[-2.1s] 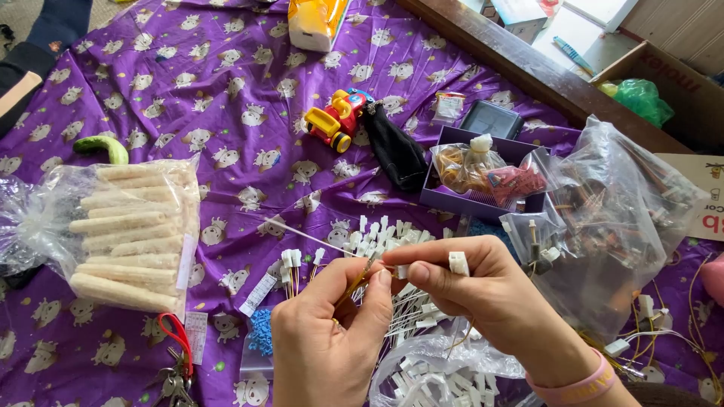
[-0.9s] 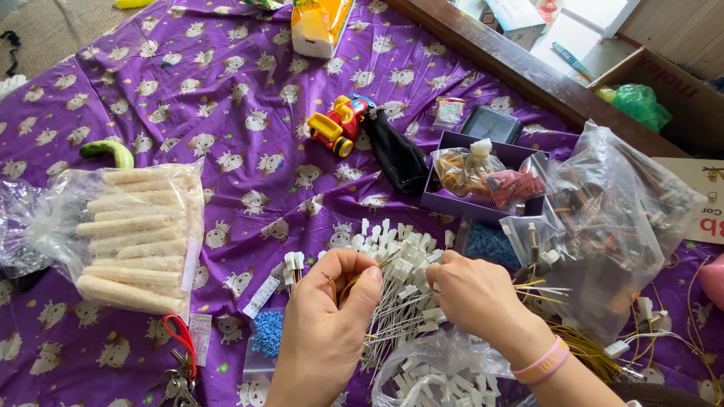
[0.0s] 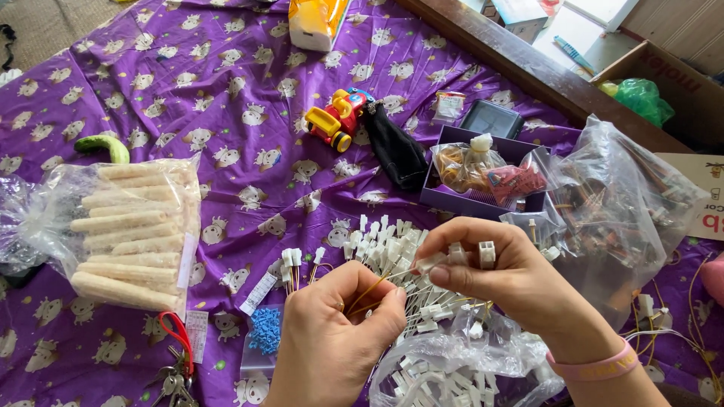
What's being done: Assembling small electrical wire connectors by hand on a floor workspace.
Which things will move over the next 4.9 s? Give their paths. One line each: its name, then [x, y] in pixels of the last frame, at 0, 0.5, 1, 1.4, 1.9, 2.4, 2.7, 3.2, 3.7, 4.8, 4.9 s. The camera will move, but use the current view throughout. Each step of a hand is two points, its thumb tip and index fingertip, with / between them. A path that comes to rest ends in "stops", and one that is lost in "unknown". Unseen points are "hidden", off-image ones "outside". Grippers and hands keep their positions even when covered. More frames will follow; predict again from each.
bunch of white wired connectors: [471, 256] [469, 262] [465, 260] [460, 266] [456, 261] [441, 256] [480, 213] [507, 191] [515, 197] hidden hidden
bunch of short yellow wires: [362, 300] [364, 298] [358, 290] [355, 286] [351, 286] [350, 277] [378, 281] [388, 287] [382, 295] [369, 287] [367, 287]
left hand: [399, 303]/[397, 317] [402, 302]/[399, 319] [393, 293]/[400, 291] [389, 291]/[394, 299] [389, 285]/[397, 287] [390, 278]/[400, 281] [407, 291]/[422, 299] [414, 304]/[417, 292] [404, 294]/[397, 305] [387, 292]/[395, 270] [386, 289]/[393, 269]
right hand: [432, 278]/[425, 258] [429, 288]/[423, 273] [423, 284]/[414, 265] [415, 287]/[404, 265] [416, 277]/[402, 257] [414, 272]/[398, 239] [472, 208]/[455, 212] [514, 185]/[496, 185] [518, 185]/[497, 186] [413, 279]/[413, 260] [411, 279]/[411, 259]

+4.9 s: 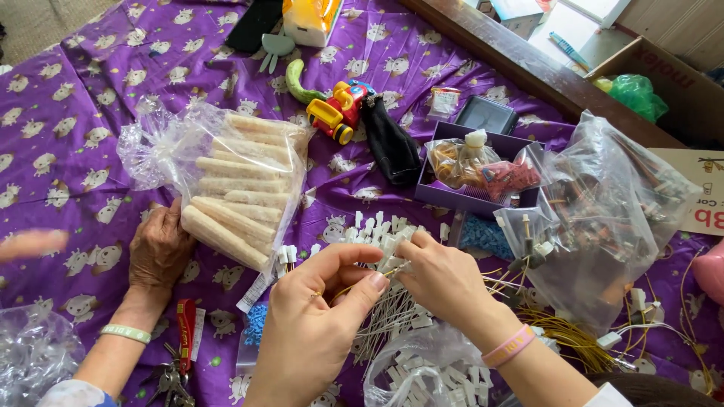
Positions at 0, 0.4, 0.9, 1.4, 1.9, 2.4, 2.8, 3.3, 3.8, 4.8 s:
bunch of white wired connectors: hidden [439, 241] [447, 240] [446, 242] [432, 252] [425, 260] [495, 217] [432, 255] [404, 258] [451, 235]
bunch of short yellow wires: [360, 285] [348, 300] [347, 314] [343, 314] [346, 309] [346, 310] hidden hidden hidden hidden
left hand: [378, 286]/[385, 266] [381, 288]/[387, 281] [382, 295]/[386, 302] [383, 294]/[390, 305] [379, 291]/[386, 305] [374, 292]/[381, 303] [361, 266]/[377, 246] [381, 294]/[374, 254] [367, 287]/[366, 290] [373, 312]/[372, 314]
right hand: [405, 275]/[405, 256] [415, 262]/[413, 256] [424, 254]/[408, 250] [421, 260]/[407, 250] [403, 270]/[389, 261] [393, 277]/[383, 272] [461, 209]/[445, 233] [395, 271]/[390, 272] [409, 267]/[397, 256] [422, 247]/[412, 262]

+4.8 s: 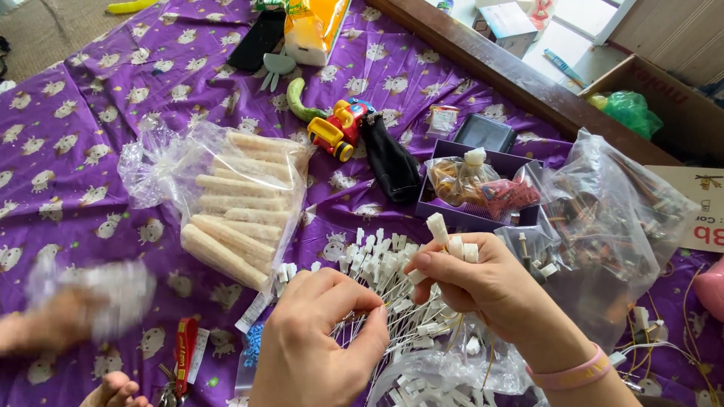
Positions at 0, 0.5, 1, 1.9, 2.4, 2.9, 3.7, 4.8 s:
small zip bag of blue clips: [252, 347] [252, 347] [252, 347] [252, 347] [252, 347] [252, 347] [252, 347] [310, 366]
bunch of white wired connectors: [454, 243] [447, 249] [443, 257] [417, 252] [293, 265] [280, 280] stops
left hand: [378, 319]/[377, 322] [385, 316]/[383, 312] [383, 311]/[386, 303] [385, 306]/[404, 299] [306, 292]/[284, 265] [328, 306]/[333, 307] [293, 306]/[287, 275] [277, 398]/[274, 393]
right hand: [426, 255]/[416, 270] [422, 263]/[409, 277] [409, 269]/[395, 281] [411, 245]/[391, 237] outside/[423, 396] [397, 314]/[388, 320] [380, 310]/[347, 291] [358, 396]/[371, 390]

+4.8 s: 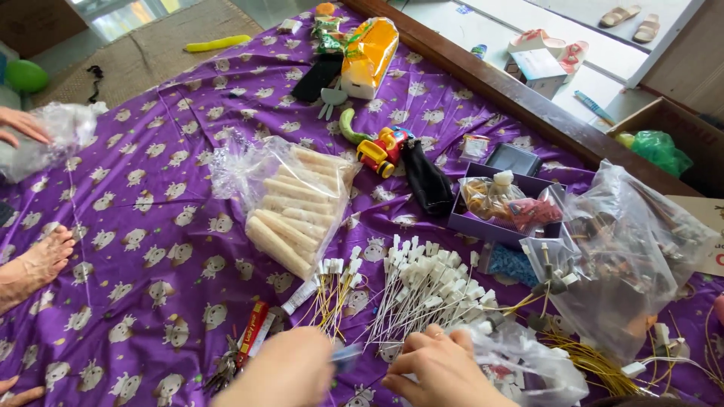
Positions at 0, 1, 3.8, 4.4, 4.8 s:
small zip bag of blue clips: [344, 356] [432, 304] hidden [405, 293] [407, 288]
left hand: [315, 380]/[311, 378] [415, 315]/[423, 289] [356, 346]/[369, 336] [383, 319]/[392, 309] [387, 323]/[400, 305]
right hand: [385, 385]/[397, 383] [443, 299]/[433, 299] [369, 336]/[374, 346] [396, 318]/[405, 332] [401, 317]/[403, 328]

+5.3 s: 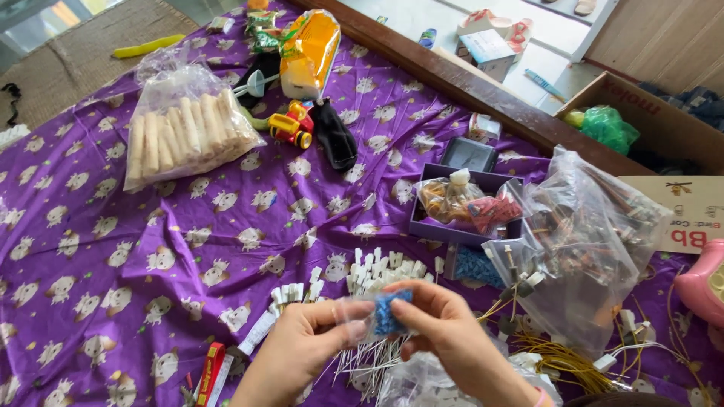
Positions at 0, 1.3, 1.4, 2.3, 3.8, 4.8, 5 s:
small zip bag of blue clips: [381, 313] [364, 316] [369, 308] [344, 250] [316, 231] stops
white connector with yellow and white wires: hidden hidden hidden hidden [376, 322] [384, 317] [386, 306]
left hand: [359, 335]/[377, 313] [347, 290]/[357, 299] [347, 299]/[354, 314] [329, 274]/[333, 259] [340, 320]/[344, 316] [368, 319]/[374, 301] [375, 319]/[384, 304]
right hand: [395, 306]/[382, 295] [386, 319]/[377, 290] [394, 309]/[383, 289] [404, 289]/[397, 268] [375, 326]/[371, 334] [392, 310]/[376, 309] [398, 299]/[387, 288]

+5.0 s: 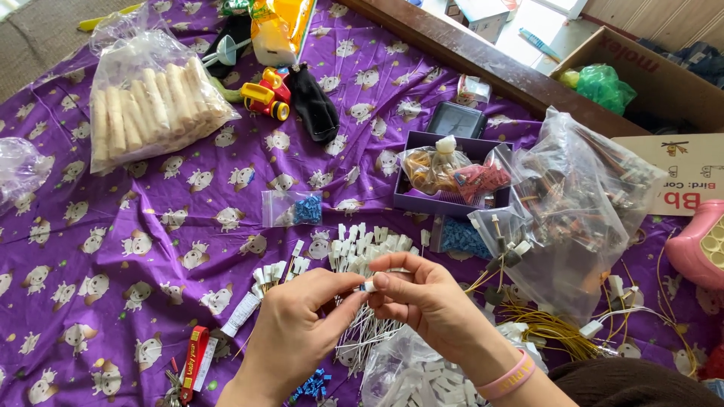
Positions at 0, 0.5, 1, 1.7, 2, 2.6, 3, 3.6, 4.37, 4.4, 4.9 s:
white connector with yellow and white wires: [371, 285] [370, 286] [370, 284] [363, 295] [416, 265] [428, 282] [423, 287] [434, 324] hidden hidden hidden
white connector with yellow and white wires: hidden hidden hidden hidden hidden hidden hidden [323, 286] [327, 285] [327, 285] [368, 312]
tiny blue clip: [363, 287] [365, 286] [366, 285] hidden hidden [427, 279] [421, 286] hidden hidden hidden hidden
left hand: [359, 299]/[368, 283] [362, 298]/[368, 284] [360, 298]/[372, 278] [360, 309]/[359, 308] [292, 282]/[283, 291] [266, 295]/[267, 298] [273, 282]/[272, 287] [299, 305]/[290, 299] [332, 324]/[327, 324] [336, 321]/[330, 319] [347, 305]/[365, 298]
right hand: [384, 277]/[373, 266] [379, 279]/[374, 282] [378, 277]/[374, 283] [364, 296]/[357, 302] [402, 264]/[392, 255] [413, 274]/[398, 257] [397, 265]/[384, 257] [394, 258]/[383, 266] [385, 264]/[375, 274] [379, 273]/[371, 284] [372, 291]/[362, 306]

